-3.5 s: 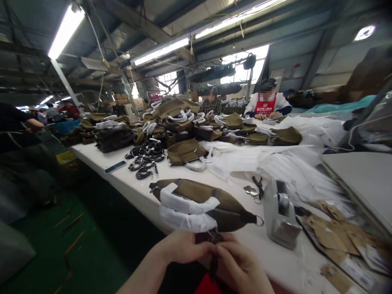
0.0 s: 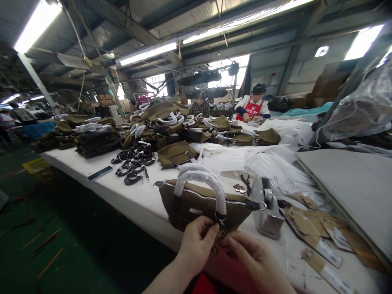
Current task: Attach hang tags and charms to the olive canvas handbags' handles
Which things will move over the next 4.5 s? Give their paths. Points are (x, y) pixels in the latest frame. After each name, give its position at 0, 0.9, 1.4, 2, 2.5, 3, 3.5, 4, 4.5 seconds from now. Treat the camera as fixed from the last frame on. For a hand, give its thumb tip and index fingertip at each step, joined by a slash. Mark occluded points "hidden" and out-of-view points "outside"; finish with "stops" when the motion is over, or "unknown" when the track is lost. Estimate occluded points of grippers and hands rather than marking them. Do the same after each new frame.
leopard-print charm with braided cord: (219, 238) (214, 238) (222, 237) (230, 242) (224, 240) stops
left hand: (218, 226)/(216, 232) (214, 224)/(213, 233) (211, 241)/(212, 225) (208, 228)/(215, 219) (211, 217)/(215, 217) (209, 218)/(215, 218) (208, 216)/(215, 218) (208, 218)/(215, 219) (208, 214)/(215, 215)
right hand: (229, 239)/(225, 249) (227, 237)/(223, 249) (227, 229)/(225, 243) (227, 230)/(229, 247) (225, 230)/(230, 249) stops

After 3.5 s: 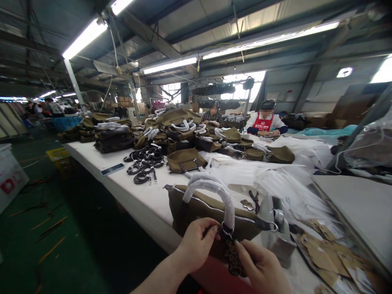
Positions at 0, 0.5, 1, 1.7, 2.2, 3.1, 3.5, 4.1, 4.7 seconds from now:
leopard-print charm with braided cord: (232, 256) (230, 255) (230, 256) (224, 255) (224, 253) (217, 240) (230, 246) stops
left hand: (217, 227)/(223, 230) (217, 228)/(223, 231) (216, 225)/(223, 228) (218, 231)/(222, 231) (219, 236)/(222, 233) (205, 203)/(208, 211) (228, 223)/(227, 224) (237, 243)/(239, 256) (235, 250)/(238, 262)
right hand: (234, 244)/(241, 266) (231, 244)/(239, 266) (232, 244)/(239, 266) (226, 244)/(229, 263) (225, 244)/(228, 261) unknown

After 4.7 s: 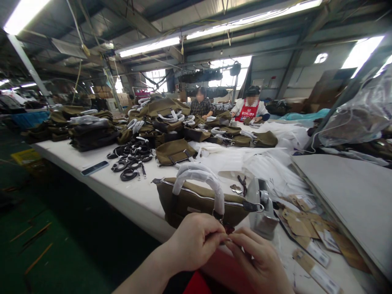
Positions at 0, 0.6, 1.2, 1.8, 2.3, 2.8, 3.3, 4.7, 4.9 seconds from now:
olive canvas handbag with wrapped handles: (203, 205) (203, 205) (203, 205) (203, 205) (203, 205) (203, 205) (203, 205) (219, 206) (219, 206)
leopard-print charm with braided cord: (219, 235) (219, 235) (219, 235) (219, 235) (219, 235) (221, 219) (219, 227) (243, 229) (244, 229)
left hand: (225, 236)/(227, 247) (224, 239)/(226, 249) (220, 242)/(220, 251) (208, 227)/(210, 237) (206, 215)/(207, 227) (215, 209)/(220, 218) (219, 211)/(225, 223) (235, 206)/(239, 215) (235, 206)/(239, 213)
right hand: (229, 243)/(223, 249) (227, 246)/(224, 254) (227, 245)/(225, 257) (235, 240)/(233, 255) (237, 229)/(232, 236) (229, 207)/(226, 209) (222, 205)/(226, 219) (239, 200)/(238, 215) (240, 201)/(239, 216)

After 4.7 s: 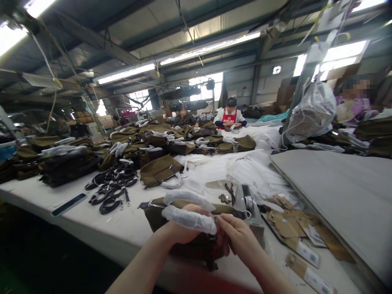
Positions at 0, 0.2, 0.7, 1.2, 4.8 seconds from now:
olive canvas handbag with wrapped handles: (193, 229) (194, 228) (191, 229) (188, 229) (188, 214)
leopard-print charm with braided cord: (214, 252) (216, 252) (208, 254) (201, 252) (208, 241)

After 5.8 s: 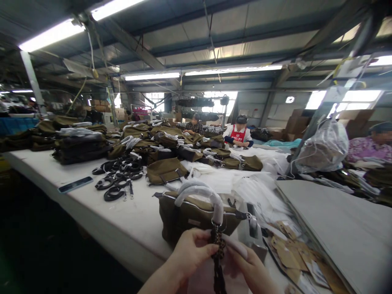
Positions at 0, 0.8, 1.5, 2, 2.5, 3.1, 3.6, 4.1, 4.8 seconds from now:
leopard-print charm with braided cord: (218, 249) (213, 229) (214, 246) (211, 256) hidden hidden (203, 265) hidden hidden
white tissue wrapping sheet: (228, 261) (215, 241) (211, 252) (212, 260) (201, 268) (195, 279) (209, 263) (207, 257) (211, 256)
left hand: (220, 245)/(215, 239) (206, 215)/(206, 232) (216, 231)/(219, 235) (216, 236)/(222, 225) (207, 226)/(209, 234) (218, 251)/(214, 236) (217, 232)/(217, 244) (215, 231)/(213, 243) (216, 233)/(215, 242)

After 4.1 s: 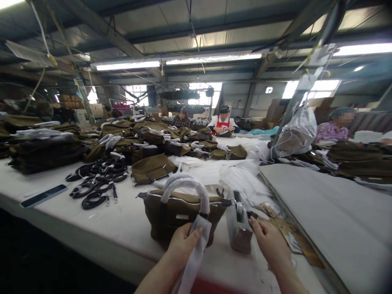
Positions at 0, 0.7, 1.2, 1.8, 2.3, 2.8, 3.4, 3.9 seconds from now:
white tissue wrapping sheet: (196, 252) (199, 250) (197, 252) (194, 256) (192, 261) (197, 255) (192, 270) (195, 242)
piece of clear tape: hidden (246, 235) (237, 239) (204, 228) hidden hidden hidden hidden
right hand: (251, 219)/(250, 226) (246, 240)/(247, 243) (238, 243)/(239, 249) (204, 227)/(211, 236) (202, 227)/(213, 242) (204, 225)/(209, 244) (196, 261)/(190, 257) (191, 243)/(191, 259)

